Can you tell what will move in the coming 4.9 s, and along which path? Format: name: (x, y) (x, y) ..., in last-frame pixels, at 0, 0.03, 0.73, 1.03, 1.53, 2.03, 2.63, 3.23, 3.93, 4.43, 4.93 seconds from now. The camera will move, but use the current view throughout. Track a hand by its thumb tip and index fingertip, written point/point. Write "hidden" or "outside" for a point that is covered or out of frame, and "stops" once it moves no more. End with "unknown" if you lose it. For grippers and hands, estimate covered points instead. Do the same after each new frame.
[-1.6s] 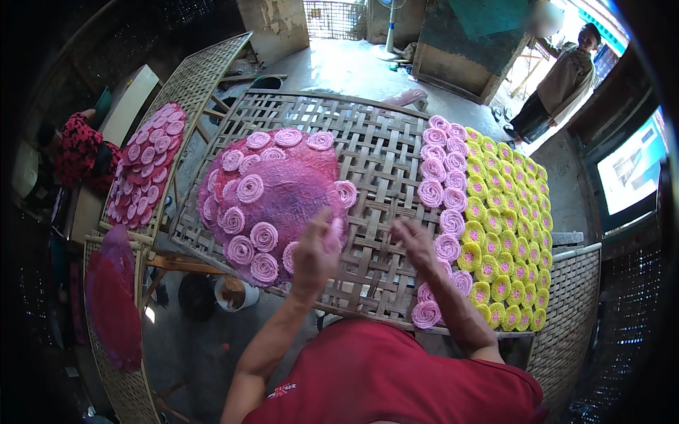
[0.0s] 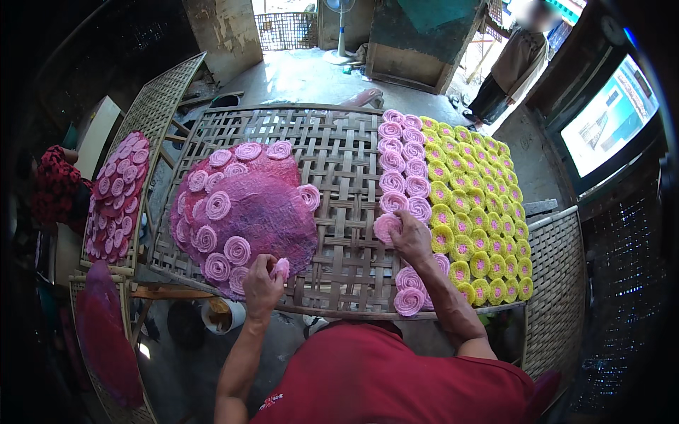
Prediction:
pink spiral cracker: (387, 227) (388, 227) (394, 214) stops
pink spiral cracker: (280, 269) (281, 270) (368, 263) (385, 248) (393, 234) stops
pink spiral cracker: (241, 280) (241, 280) (241, 278) (243, 276) (328, 280) (380, 269) (394, 259) stops
pink spiral cracker: (237, 250) (237, 250) (237, 250) (237, 250) (237, 250) (240, 244) (348, 291) (389, 292) (394, 283) stops
pink spiral cracker: (217, 266) (217, 266) (217, 266) (217, 266) (217, 266) (217, 266) (217, 266) (224, 264) (348, 241) (371, 125) (371, 113)
pink spiral cracker: (206, 238) (206, 238) (206, 238) (206, 238) (206, 238) (206, 238) (206, 238) (206, 238) (206, 238) (208, 234) (187, 233)
left hand: (278, 270)/(272, 262) (280, 271)/(273, 262) (240, 282)/(226, 278) (240, 281)/(233, 281) (321, 301)/(318, 293) (242, 250)/(232, 231) (327, 310)/(328, 289) (222, 270)/(214, 265) (223, 252)/(200, 236) (211, 245)/(207, 239) (179, 240)/(179, 236)
right hand: (391, 229)/(396, 215) (393, 228)/(397, 214) (372, 265)/(372, 258) (388, 248)/(394, 234) (338, 274)/(329, 286) (385, 270)/(390, 261) (346, 289)/(340, 289) (392, 299)/(405, 289) (353, 236)/(348, 230) (368, 119)/(367, 118) (365, 115)/(367, 106)

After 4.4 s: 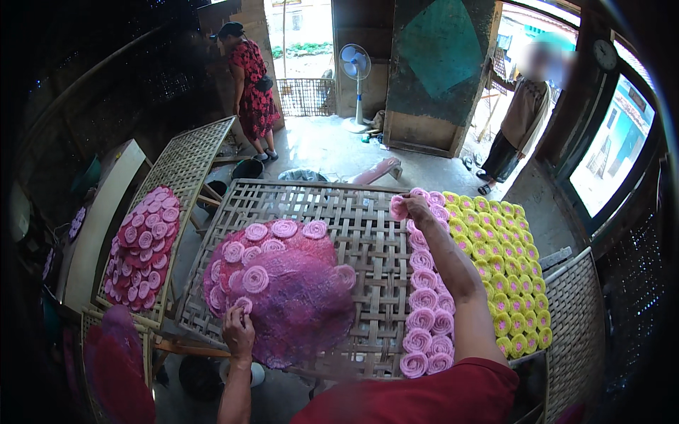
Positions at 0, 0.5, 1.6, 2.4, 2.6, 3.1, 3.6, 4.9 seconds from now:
pink spiral cracker: (243, 306) (223, 303) (385, 192) stops
pink spiral cracker: (255, 279) (255, 279) (258, 274) (398, 206) (390, 216) (390, 214) (392, 214) (401, 204)
left hand: (245, 316)/(241, 310) (215, 310)/(214, 305) (258, 273)/(246, 266) (260, 281)/(237, 269) (248, 287)/(231, 279) (245, 292)/(230, 280) (246, 294)/(231, 283) (239, 298)/(225, 287)
right hand: (396, 201)/(394, 199) (392, 197)/(394, 187) (379, 199)/(384, 191) (403, 204)/(402, 193) (374, 242)/(371, 230) (397, 224)/(394, 214) (401, 224)/(397, 215) (358, 263)/(355, 252)

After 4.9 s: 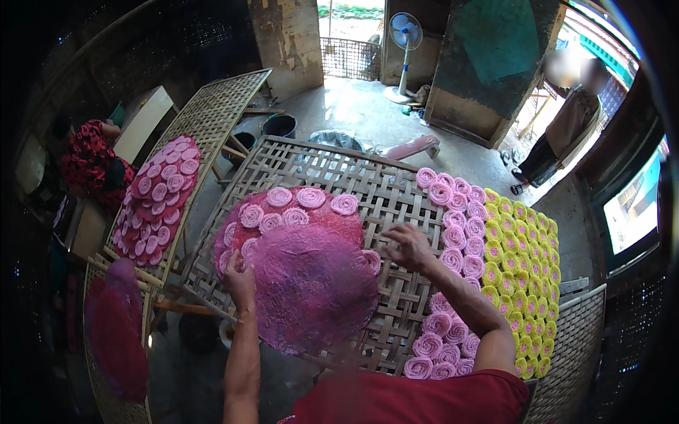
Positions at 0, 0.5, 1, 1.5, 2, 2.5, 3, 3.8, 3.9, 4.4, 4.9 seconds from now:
purple round mesh mat: (315, 286) (194, 255) (121, 311) stops
pink spiral cracker: (368, 262) (366, 264) (370, 268) (409, 218) (419, 196) stops
pink spiral cracker: hidden (316, 238) (316, 238) (316, 238) (316, 245) (391, 244) (435, 212) stops
pink spiral cracker: hidden (349, 287) (349, 287) (349, 287) (349, 287) (349, 287) (349, 287) (368, 278) (388, 252) (417, 213) (417, 213)
pink spiral cracker: hidden (313, 294) (313, 294) (313, 294) (313, 294) (313, 294) (313, 294) (313, 294) (315, 298) (315, 278) (421, 241)
left hand: (251, 265)/(238, 252) (142, 280)/(141, 278) (102, 345)/(101, 350) (313, 248)/(305, 233) (314, 240)/(311, 232) (317, 259)/(301, 239) (276, 270)/(268, 257) (311, 298)/(313, 281) (308, 298)/(310, 285) (319, 281)/(313, 270) (266, 276)/(256, 263)
right hand: (384, 248)/(383, 235) (373, 262)/(373, 252) (380, 264)/(382, 257) (412, 212)/(413, 209) (412, 196)/(419, 187) (397, 231)/(393, 228) (438, 203)/(442, 193) (368, 277)/(370, 267) (389, 253)/(391, 244) (393, 232)/(401, 224) (422, 242)/(422, 235)

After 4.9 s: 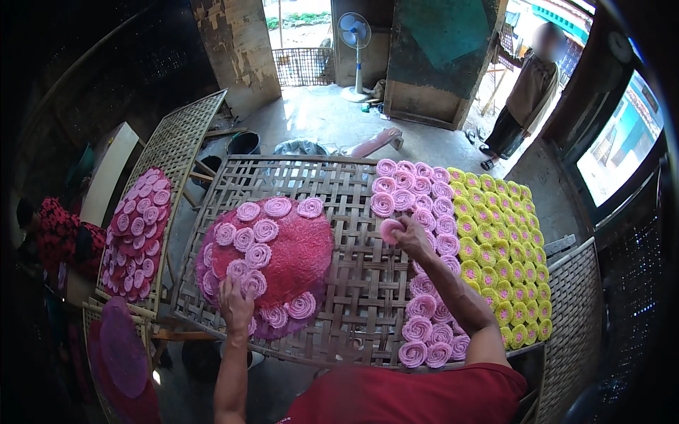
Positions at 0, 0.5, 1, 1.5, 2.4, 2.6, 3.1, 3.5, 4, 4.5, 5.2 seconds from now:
pink spiral cracker: (392, 230) (401, 219) (405, 218) (405, 218) (405, 218) (405, 218) (405, 218) (405, 218) (405, 218) hidden hidden
pink spiral cracker: (253, 283) (257, 286) (291, 309) (360, 251) (381, 222) stops
pink spiral cracker: (258, 255) (258, 255) (258, 255) (258, 255) (317, 259) (363, 264) (403, 238) stops
pink spiral cracker: (238, 270) (238, 270) (238, 270) (239, 270) (238, 275) (238, 275) (246, 276) (353, 288) (376, 245) stops
pink spiral cracker: (225, 233) (225, 233) (225, 233) (225, 233) (225, 233) (225, 233) (225, 233) (225, 233) (225, 233) (234, 241) (275, 287)
pink spiral cracker: (244, 240) (244, 240) (244, 240) (244, 240) (244, 240) (244, 240) (244, 240) (244, 240) (244, 237) (249, 260) (249, 260)
left hand: (250, 290)/(237, 279) (259, 293)/(236, 276) (303, 306)/(281, 288) (251, 266)/(235, 256) (325, 272)/(325, 264) (281, 276)/(272, 258) (244, 275)/(238, 269) (341, 297)/(338, 282) (248, 246)/(242, 240) (237, 240)/(235, 236) (277, 284)/(271, 268)
right hand: (393, 231)/(392, 224) (392, 231)/(395, 214) (301, 289)/(295, 301) (362, 251)/(358, 250) (350, 247)/(338, 261) (365, 259)/(360, 258) (404, 235)/(412, 226) (358, 266)/(351, 273) (380, 241)/(380, 228) (350, 273)/(353, 257) (316, 305)/(317, 292)

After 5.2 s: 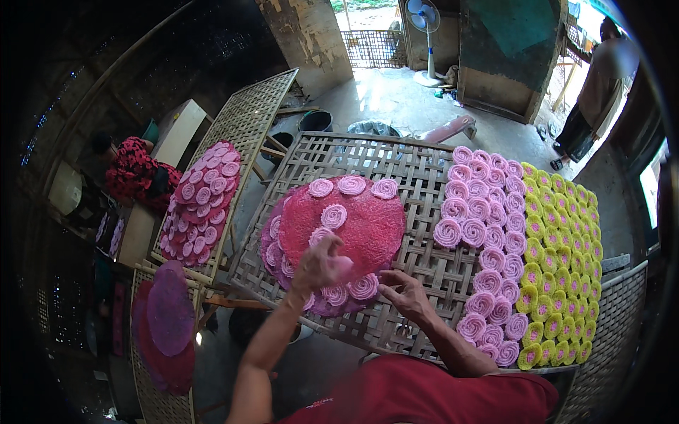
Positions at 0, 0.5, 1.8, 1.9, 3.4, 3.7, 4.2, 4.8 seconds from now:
pink spiral cracker: (339, 265) (406, 288) (467, 255) stops
pink spiral cracker: (321, 238) (321, 238) (434, 262) (434, 260) (440, 254) stops
pink spiral cracker: (384, 188) (384, 188) (384, 188) (384, 188) (444, 275) (465, 277) stops
pink spiral cracker: (351, 184) (351, 184) (351, 184) (351, 184) (351, 184) (351, 184) (358, 189) (375, 241)
left hand: (342, 262)/(338, 245) (314, 243)/(298, 231) (335, 222)/(326, 218) (337, 220)/(330, 217) (407, 260)/(405, 251) (352, 184)/(341, 178) (353, 180)/(353, 172) (382, 246)/(381, 231)
right hand: (378, 288)/(381, 274) (409, 285)/(407, 281) (429, 264)/(432, 256) (430, 262)/(435, 252) (450, 273)/(448, 270) (462, 284)/(471, 276) (445, 266)/(454, 266) (428, 280)/(432, 278)

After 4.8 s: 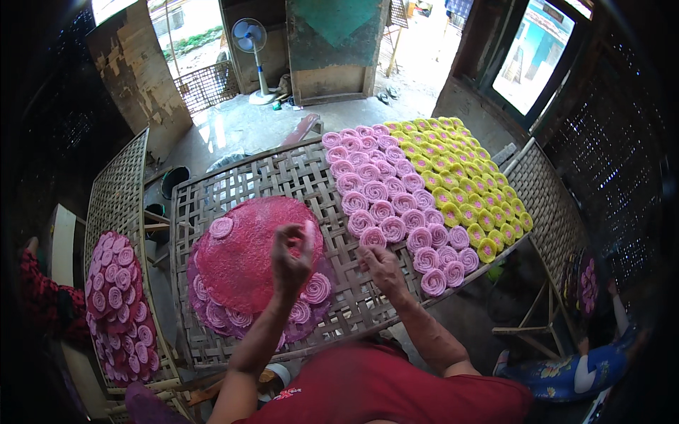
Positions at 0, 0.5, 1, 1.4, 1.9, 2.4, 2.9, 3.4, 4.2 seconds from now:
red round mesh mat: (258, 254) (258, 254) (258, 254) (258, 254) (258, 254) (254, 260) (145, 278) outside outside
pink spiral cracker: (308, 235) (393, 253) (401, 251) (400, 250) (400, 250) hidden hidden hidden hidden
pink spiral cracker: (221, 228) (219, 228) (226, 223) (283, 219) (376, 263) stops
left hand: (310, 243)/(302, 230) (222, 238)/(209, 239) (221, 219)/(207, 224) (282, 231)/(273, 225) (303, 287)/(278, 259) (318, 260)/(309, 243) (134, 320)/(132, 308) outside (276, 306)/(257, 290)
right hand: (365, 250)/(365, 247) (395, 257)/(400, 247) (407, 254)/(418, 243) (363, 268)/(358, 266) (378, 263)/(382, 251) (372, 268)/(375, 256) (352, 270)/(349, 260) (313, 273)/(307, 264) (320, 297)/(319, 284)

